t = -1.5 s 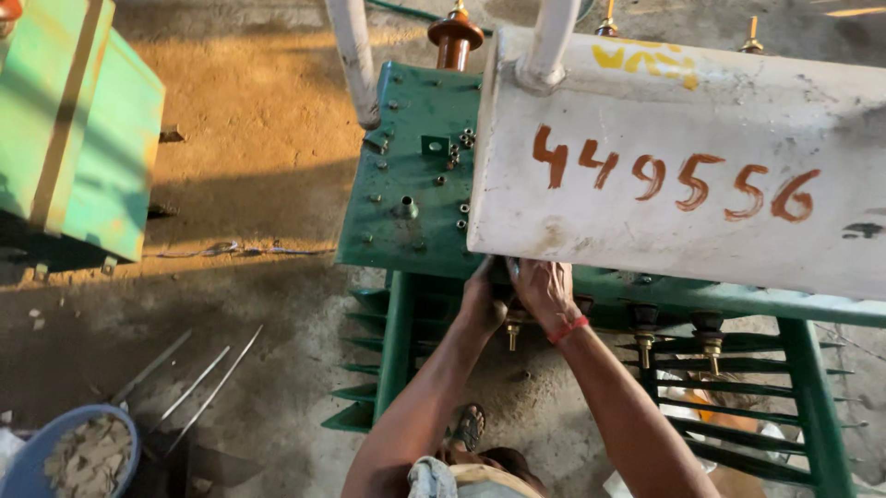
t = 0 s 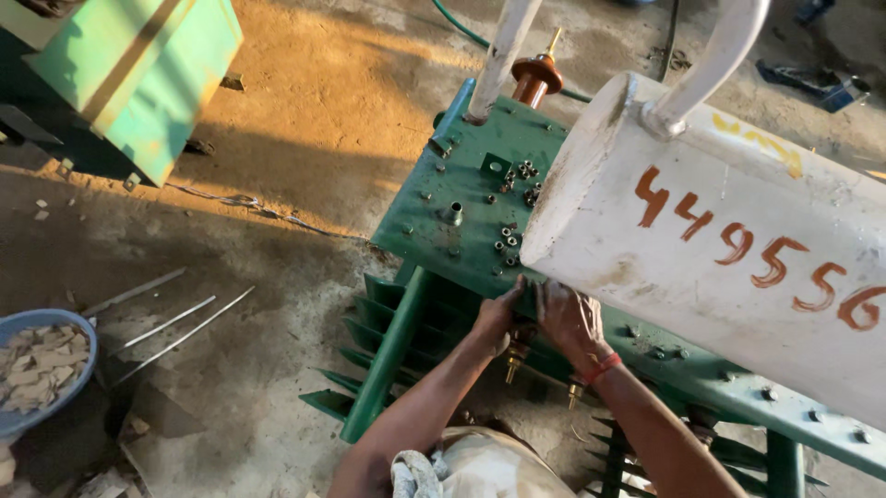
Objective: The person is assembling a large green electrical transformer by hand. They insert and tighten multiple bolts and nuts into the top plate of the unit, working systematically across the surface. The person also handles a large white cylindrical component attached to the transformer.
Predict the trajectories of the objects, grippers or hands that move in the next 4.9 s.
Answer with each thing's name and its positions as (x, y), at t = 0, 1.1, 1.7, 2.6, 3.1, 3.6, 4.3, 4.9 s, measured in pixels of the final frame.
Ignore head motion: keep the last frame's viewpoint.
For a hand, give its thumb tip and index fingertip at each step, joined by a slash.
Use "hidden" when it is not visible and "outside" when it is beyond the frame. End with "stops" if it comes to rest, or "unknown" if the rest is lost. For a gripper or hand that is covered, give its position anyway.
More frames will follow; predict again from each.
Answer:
small dark metal bolt: hidden hidden hidden (509, 242) (509, 323) hidden hidden hidden
left hand: (520, 276)/(530, 300) (521, 272)/(533, 286) (522, 280)/(521, 291) (521, 266)/(513, 256) (526, 330)/(526, 319) (521, 293)/(517, 278) (520, 313)/(523, 292) (534, 325)/(538, 300)
right hand: (538, 286)/(548, 291) (538, 286)/(557, 261) (540, 290)/(545, 276) (548, 289)/(556, 272) (545, 286)/(549, 270) (554, 295)/(543, 276) (538, 291)/(554, 293) (543, 308)/(545, 293)

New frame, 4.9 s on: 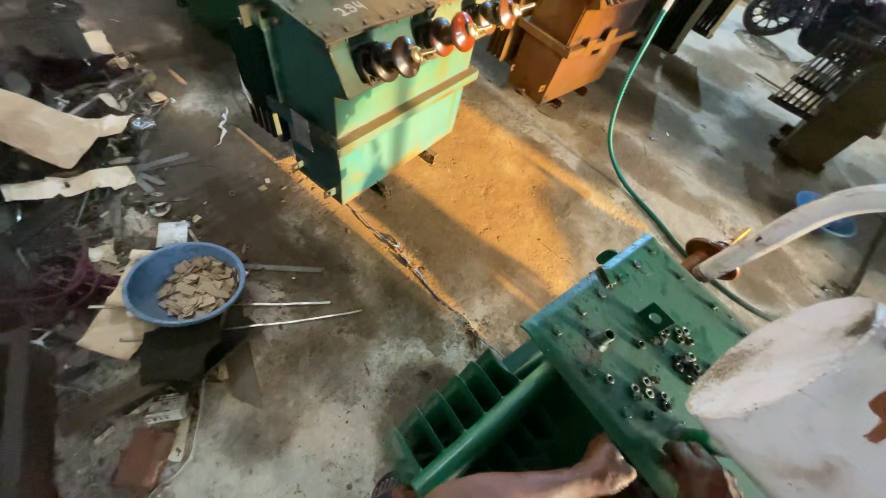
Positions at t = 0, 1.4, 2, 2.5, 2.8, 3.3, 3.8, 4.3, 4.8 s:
left hand: (639, 466)/(651, 443) (641, 464)/(650, 438) (641, 463)/(650, 438) (643, 463)/(650, 437) (645, 464)/(652, 438) (647, 461)/(653, 433) (644, 460)/(650, 432) (641, 468)/(651, 437) (622, 467)/(629, 445)
right hand: (655, 454)/(661, 440) (653, 443)/(663, 436) (657, 441)/(678, 442) (659, 439)/(674, 442) (656, 434)/(676, 446) (654, 433)/(670, 437) (652, 426)/(667, 426) (658, 452)/(669, 442) (655, 443)/(660, 436)

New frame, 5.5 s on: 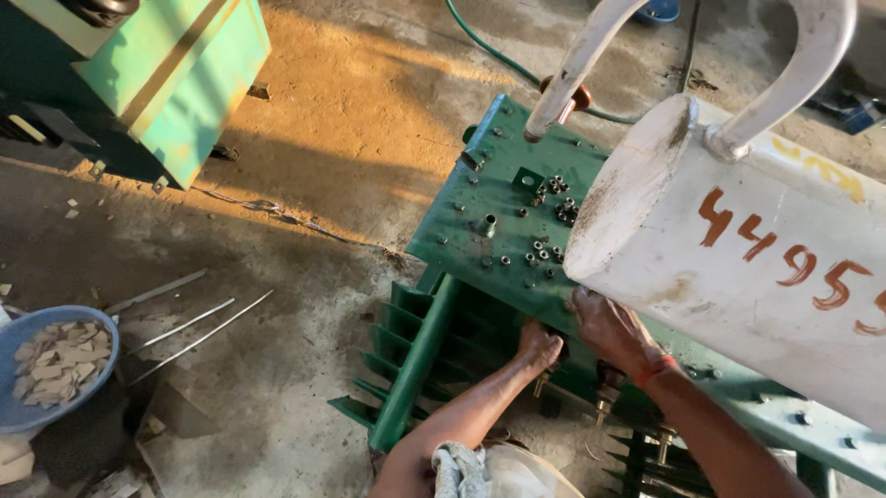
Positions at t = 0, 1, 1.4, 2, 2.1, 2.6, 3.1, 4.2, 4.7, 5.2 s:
handful of dark metal bolts: hidden hidden (544, 237) (525, 248) (514, 244) (534, 341) (642, 427) (631, 373) (601, 371) hidden
left hand: (554, 335)/(553, 311) (524, 249)/(527, 226) (540, 245)/(532, 233) (507, 222)/(523, 227) (498, 229)/(514, 232) (573, 223)/(570, 220) (609, 223)/(606, 215) (633, 338)/(635, 326) (623, 330)/(639, 324) (622, 328)/(632, 317)
right hand: (570, 303)/(580, 301) (555, 251)/(566, 230) (559, 245)/(567, 232) (525, 245)/(526, 235) (519, 244)/(523, 235) (518, 337)/(527, 322) (637, 417)/(634, 415) (615, 351)/(612, 349) (605, 358)/(603, 354) (610, 355)/(606, 358)

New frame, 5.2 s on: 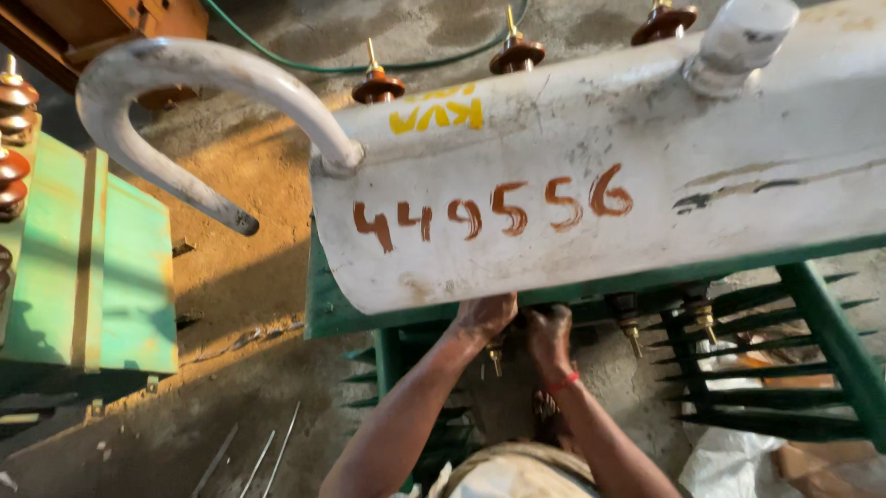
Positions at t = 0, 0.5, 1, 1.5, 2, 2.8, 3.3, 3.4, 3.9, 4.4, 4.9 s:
left hand: (511, 289)/(514, 273) (511, 286)/(516, 269) (510, 287)/(512, 273) (512, 283)/(512, 270) (516, 263)/(516, 243) (520, 286)/(523, 268) (512, 283)/(517, 268) stops
right hand: (528, 309)/(527, 314) (529, 310)/(528, 312) (530, 310)/(528, 307) (529, 306)/(532, 315) (538, 314)/(538, 315) (532, 310)/(528, 323) (548, 316)/(539, 320) (550, 317)/(540, 318) (533, 307)/(530, 313) (534, 309)/(531, 303) (527, 306)/(529, 301)

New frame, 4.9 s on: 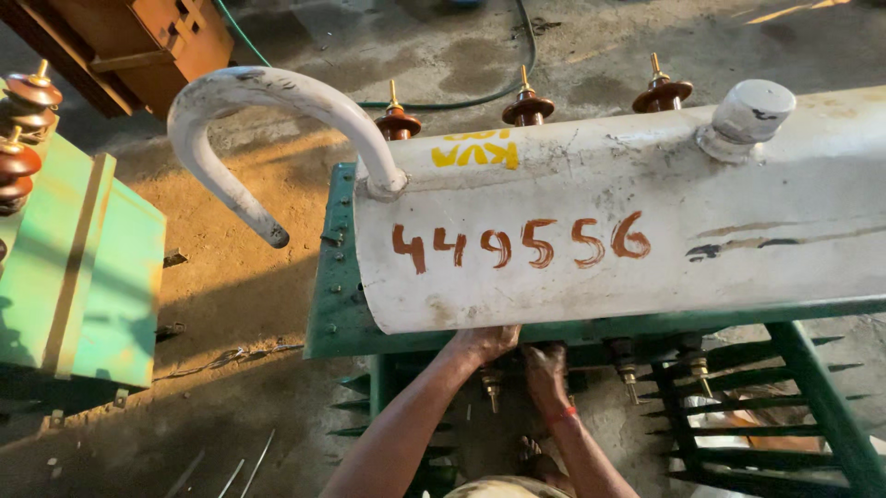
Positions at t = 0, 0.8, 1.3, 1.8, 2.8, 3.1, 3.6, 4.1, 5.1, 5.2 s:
left hand: (516, 315)/(521, 302) (515, 313)/(518, 308) (515, 318)/(522, 306) (523, 285)/(530, 267) (532, 269)/(535, 249) (519, 306)/(522, 286) (505, 304)/(512, 288) (510, 307)/(517, 288) (512, 315)/(521, 290) (512, 315)/(522, 289)

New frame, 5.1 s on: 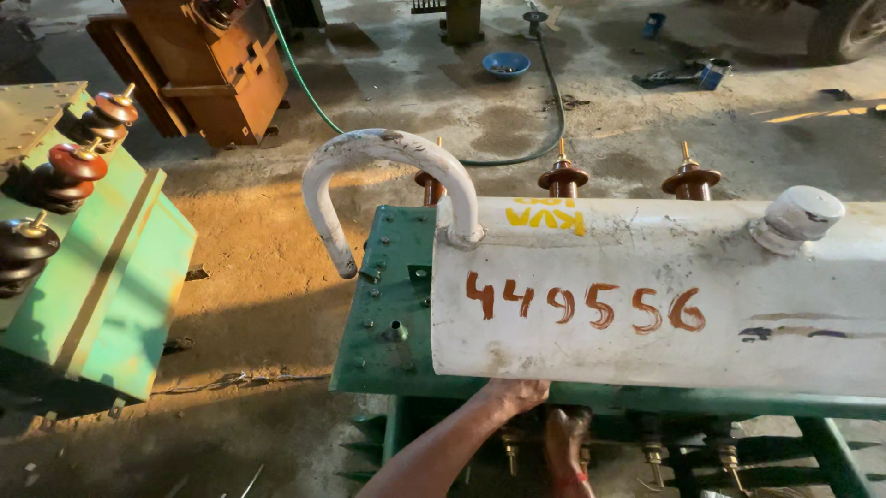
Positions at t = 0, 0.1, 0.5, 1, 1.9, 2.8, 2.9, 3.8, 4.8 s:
left hand: (541, 373)/(553, 348) (542, 373)/(554, 348) (541, 372)/(554, 348) (543, 372)/(554, 352) (544, 376)/(548, 359) (548, 379)/(546, 367) (551, 384)/(549, 373) (539, 399)/(529, 394) (549, 448)/(545, 446)
right hand: (554, 397)/(551, 403) (554, 397)/(551, 403) (556, 395)/(553, 402) (564, 393)/(560, 403) (533, 419)/(547, 411) (560, 391)/(544, 398) (557, 400)/(546, 403) (548, 354)/(533, 348) (568, 475)/(561, 449)

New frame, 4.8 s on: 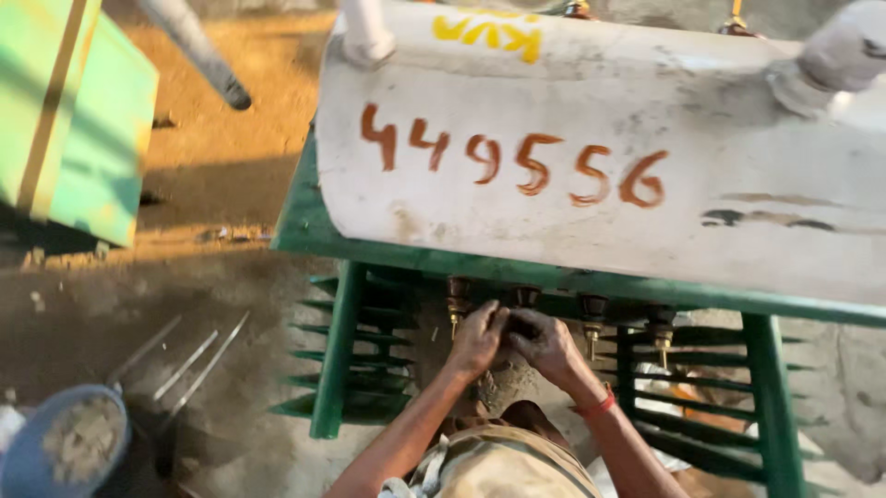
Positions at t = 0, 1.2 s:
handful of dark metal bolts: (515, 325) (587, 290)
left hand: (503, 309)/(501, 308) (580, 246)/(589, 223)
right hand: (511, 333)/(511, 310) (576, 277)/(576, 272)

